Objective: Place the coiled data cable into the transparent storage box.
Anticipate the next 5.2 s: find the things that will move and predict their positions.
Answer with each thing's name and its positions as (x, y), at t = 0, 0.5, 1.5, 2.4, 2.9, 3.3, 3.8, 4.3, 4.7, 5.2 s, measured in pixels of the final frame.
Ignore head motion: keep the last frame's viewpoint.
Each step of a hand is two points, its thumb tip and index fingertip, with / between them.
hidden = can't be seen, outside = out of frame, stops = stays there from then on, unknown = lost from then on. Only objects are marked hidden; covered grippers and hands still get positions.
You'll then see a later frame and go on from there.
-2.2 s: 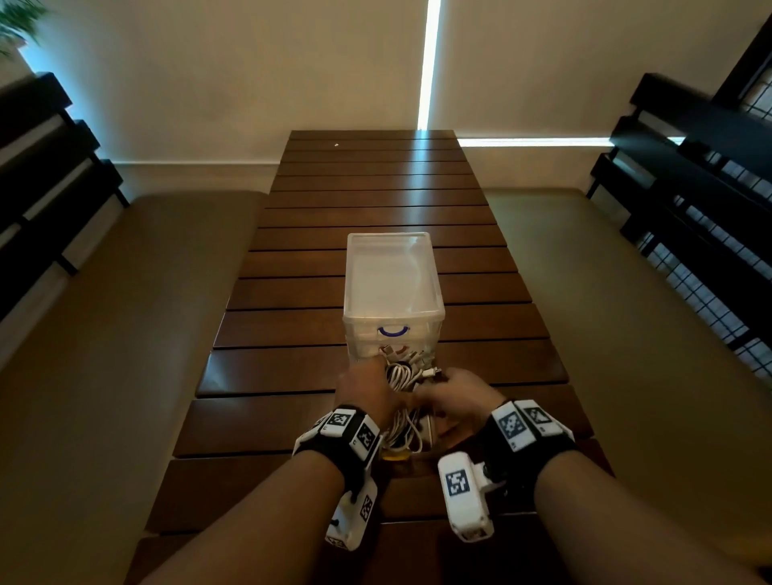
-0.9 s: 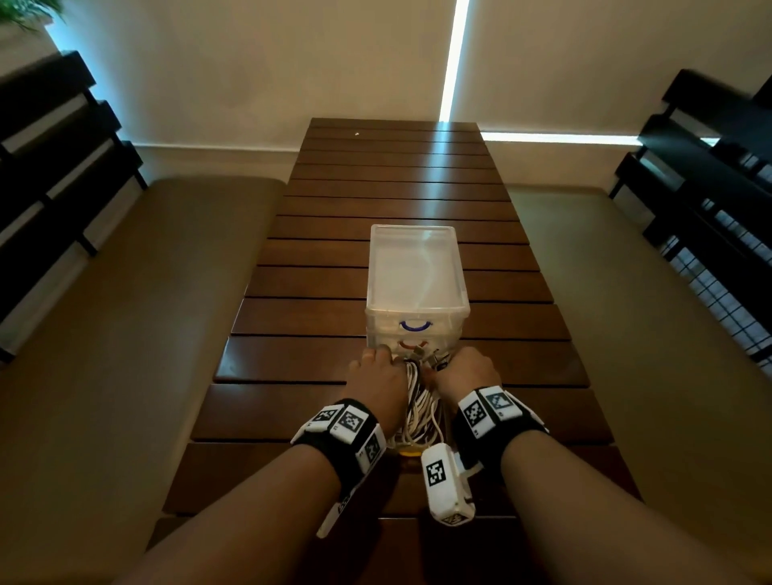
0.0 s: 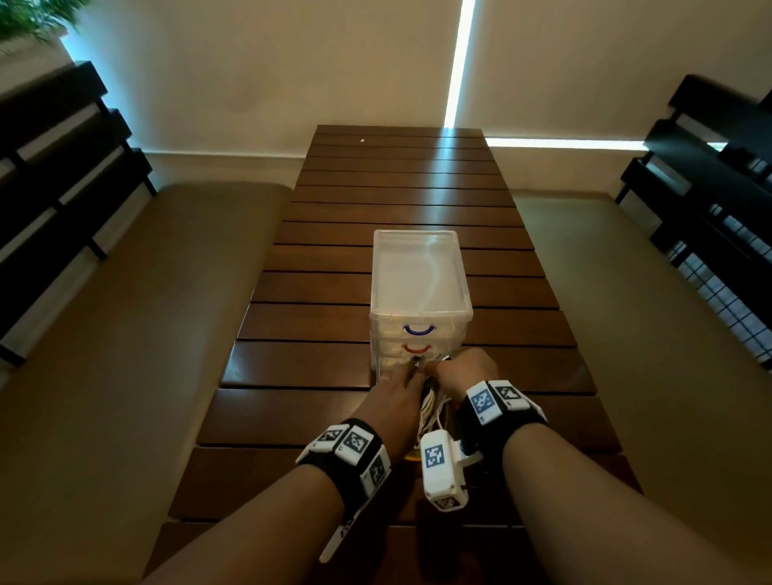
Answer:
left hand: (430, 408)/(430, 362) (425, 406)/(421, 357) (427, 422)/(422, 363) (431, 405)/(422, 359) (435, 396)/(421, 386) (431, 400)/(433, 360) (434, 397)/(435, 358) (425, 399)/(425, 367) (429, 396)/(424, 362) (418, 386)/(417, 378)
right hand: (427, 367)/(439, 373) (430, 368)/(441, 376) (431, 359)/(438, 365) (439, 362)/(442, 366) (426, 366)/(437, 369) (450, 385)/(453, 376) (437, 363)/(437, 373) (432, 362)/(438, 368) (437, 410)/(432, 378) (422, 387)/(438, 377)

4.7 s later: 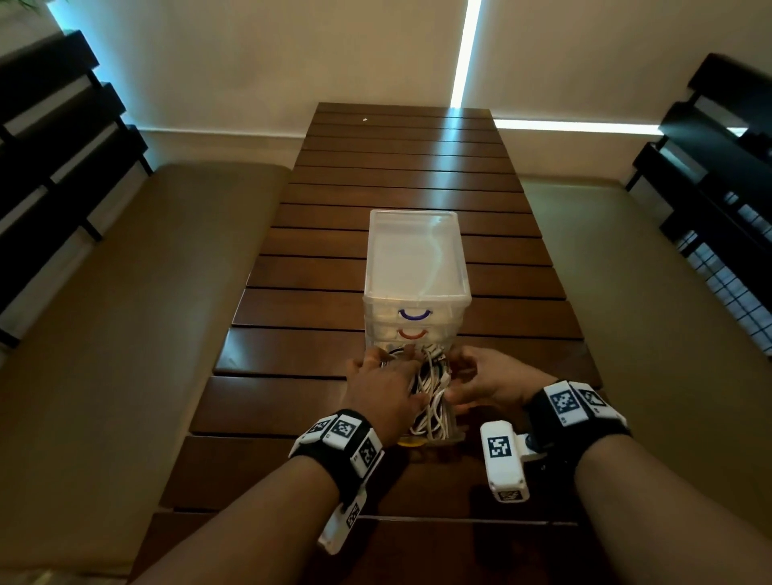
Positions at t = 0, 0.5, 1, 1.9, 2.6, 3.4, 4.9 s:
coiled white data cable bundle: (428, 392) (424, 393) (419, 391) (404, 391) (406, 391) (404, 388) (406, 382)
clear drawer with yellow handle: (420, 415) (420, 415) (420, 415) (407, 401) (407, 397) stops
left hand: (428, 388)/(425, 353) (417, 378)/(416, 369) (415, 369)/(404, 342) (395, 365)/(366, 319) (406, 344)/(374, 320) (400, 347)/(373, 324) (396, 364)/(367, 327)
right hand: (437, 403)/(432, 370) (422, 379)/(438, 369) (421, 386)/(441, 323) (415, 368)/(443, 326) (418, 339)/(436, 316) (407, 335)/(435, 321) (428, 353)/(446, 337)

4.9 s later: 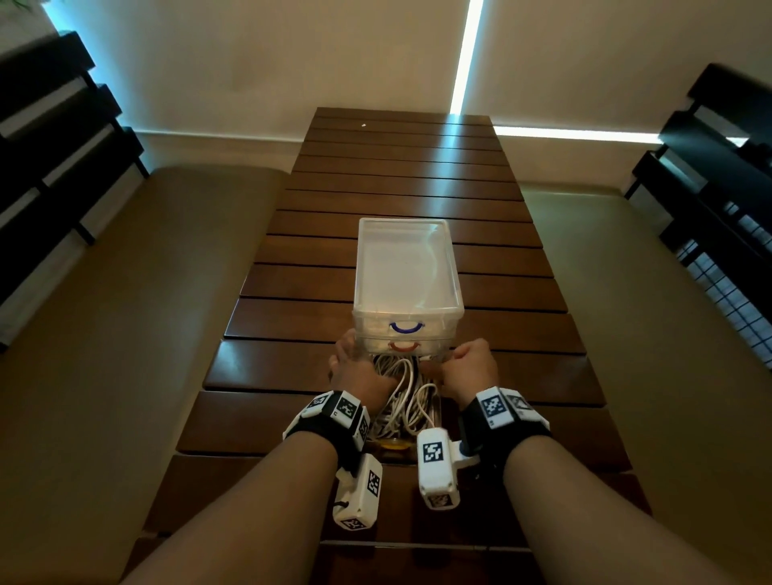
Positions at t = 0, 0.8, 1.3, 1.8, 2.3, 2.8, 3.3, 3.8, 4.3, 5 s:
coiled white data cable bundle: (403, 398) (401, 400) (396, 396) (387, 393) (396, 388) (394, 383) (403, 383) (394, 378) (397, 373) (392, 360)
clear drawer with yellow handle: (398, 419) (399, 418) (393, 412) (386, 409) (399, 404) (394, 399) (398, 399) (394, 395) (394, 386) (395, 373)
left hand: (393, 379)/(363, 340) (405, 374)/(370, 332) (379, 367)/(366, 333) (362, 378)/(361, 335) (383, 377)/(361, 330) (387, 362)/(362, 330) (409, 372)/(367, 332) (379, 362)/(362, 330) (386, 344)/(362, 325) (386, 363)/(365, 325)
right hand: (426, 368)/(445, 352) (400, 374)/(435, 345) (399, 364)/(433, 331) (417, 384)/(427, 337) (408, 364)/(425, 335) (404, 361)/(423, 333) (419, 347)/(429, 334) (401, 368)/(425, 329) (403, 353)/(425, 326) (399, 369)/(415, 333)

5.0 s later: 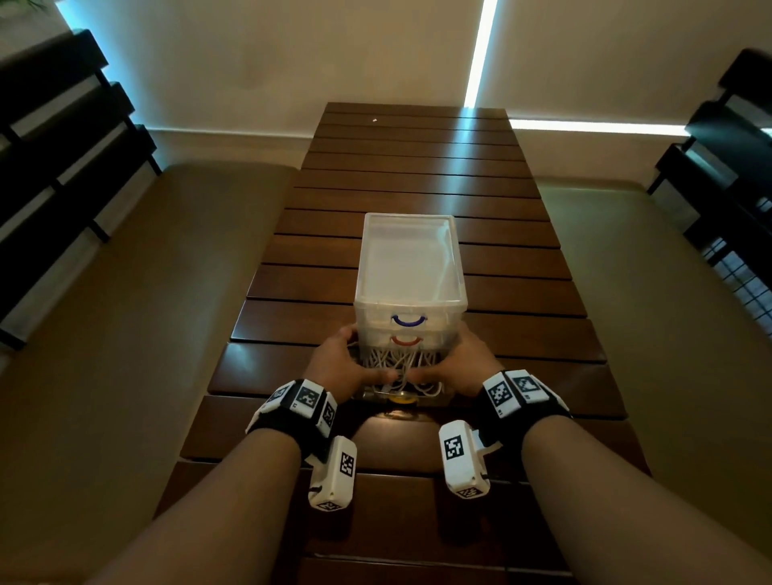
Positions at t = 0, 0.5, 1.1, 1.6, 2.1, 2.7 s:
clear drawer with yellow handle: (403, 381) (405, 374) (404, 369) (404, 363) (404, 355) (407, 340)
left hand: (394, 370)/(373, 329) (395, 365)/(371, 330) (391, 379)/(376, 328) (379, 373)/(370, 333) (378, 363)/(368, 332) (375, 274)/(361, 247)
right hand: (408, 377)/(424, 340) (410, 370)/(424, 333) (417, 392)/(421, 340) (423, 381)/(433, 341) (422, 370)/(435, 341) (450, 278)/(456, 251)

